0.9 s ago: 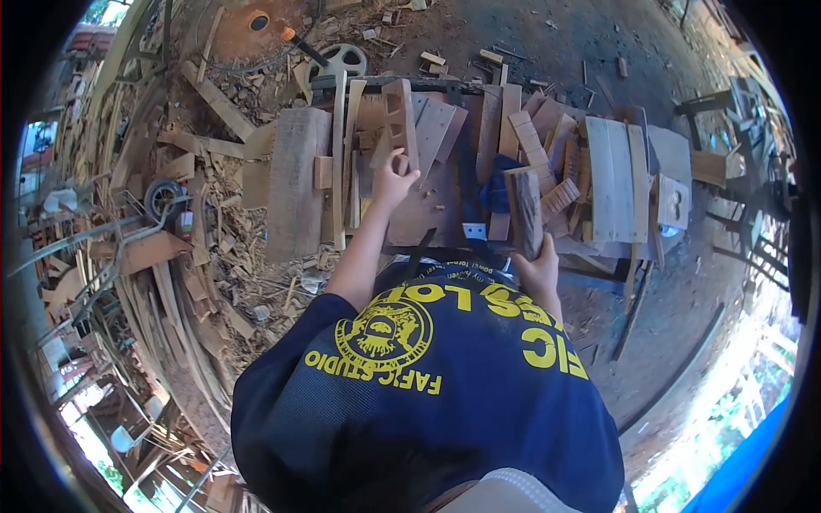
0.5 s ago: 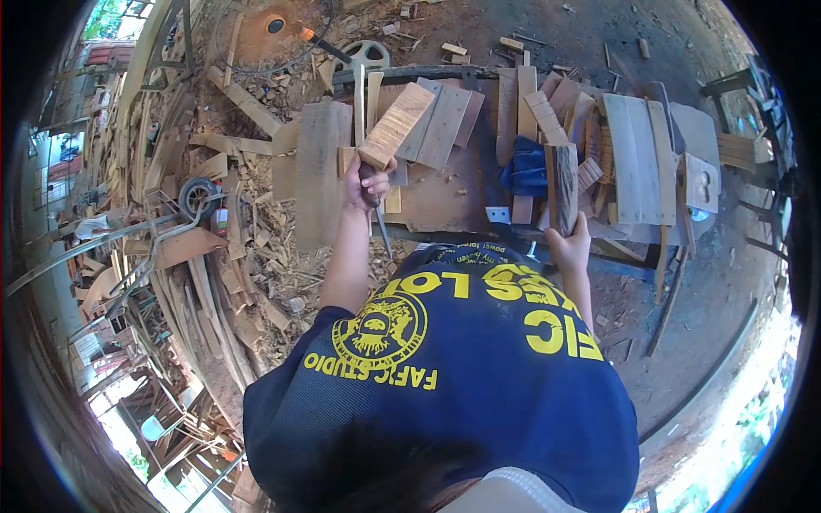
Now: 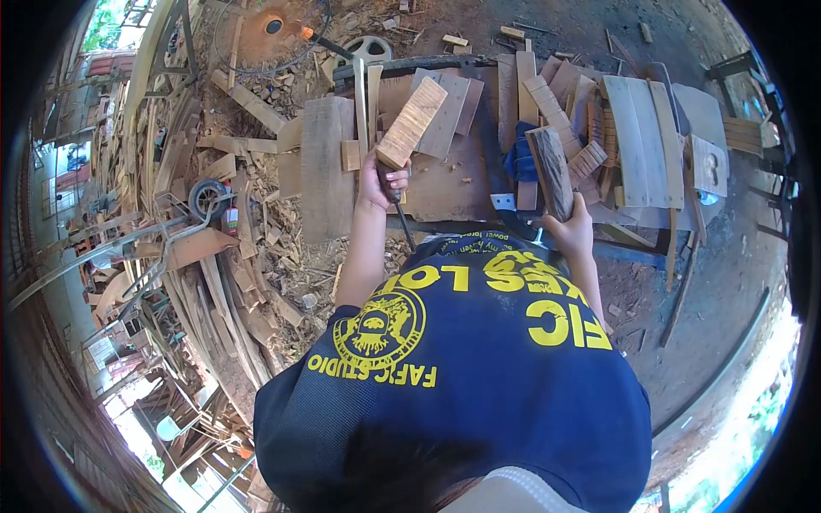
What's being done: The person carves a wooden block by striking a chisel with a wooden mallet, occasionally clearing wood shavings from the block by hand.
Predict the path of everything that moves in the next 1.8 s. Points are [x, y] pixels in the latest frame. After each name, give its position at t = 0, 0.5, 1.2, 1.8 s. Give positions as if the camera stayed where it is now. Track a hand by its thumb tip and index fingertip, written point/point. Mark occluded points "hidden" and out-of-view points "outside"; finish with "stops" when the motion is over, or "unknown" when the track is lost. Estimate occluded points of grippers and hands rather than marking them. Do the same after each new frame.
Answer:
wooden block with square holes: [412, 122] [441, 121] [444, 116] [437, 111]
wood-handled chisel: [398, 208] [419, 159] [422, 155] [396, 144]
left hand: [373, 147]/[403, 148] [434, 170]/[425, 145] [437, 165]/[430, 145] [406, 134]/[402, 138]

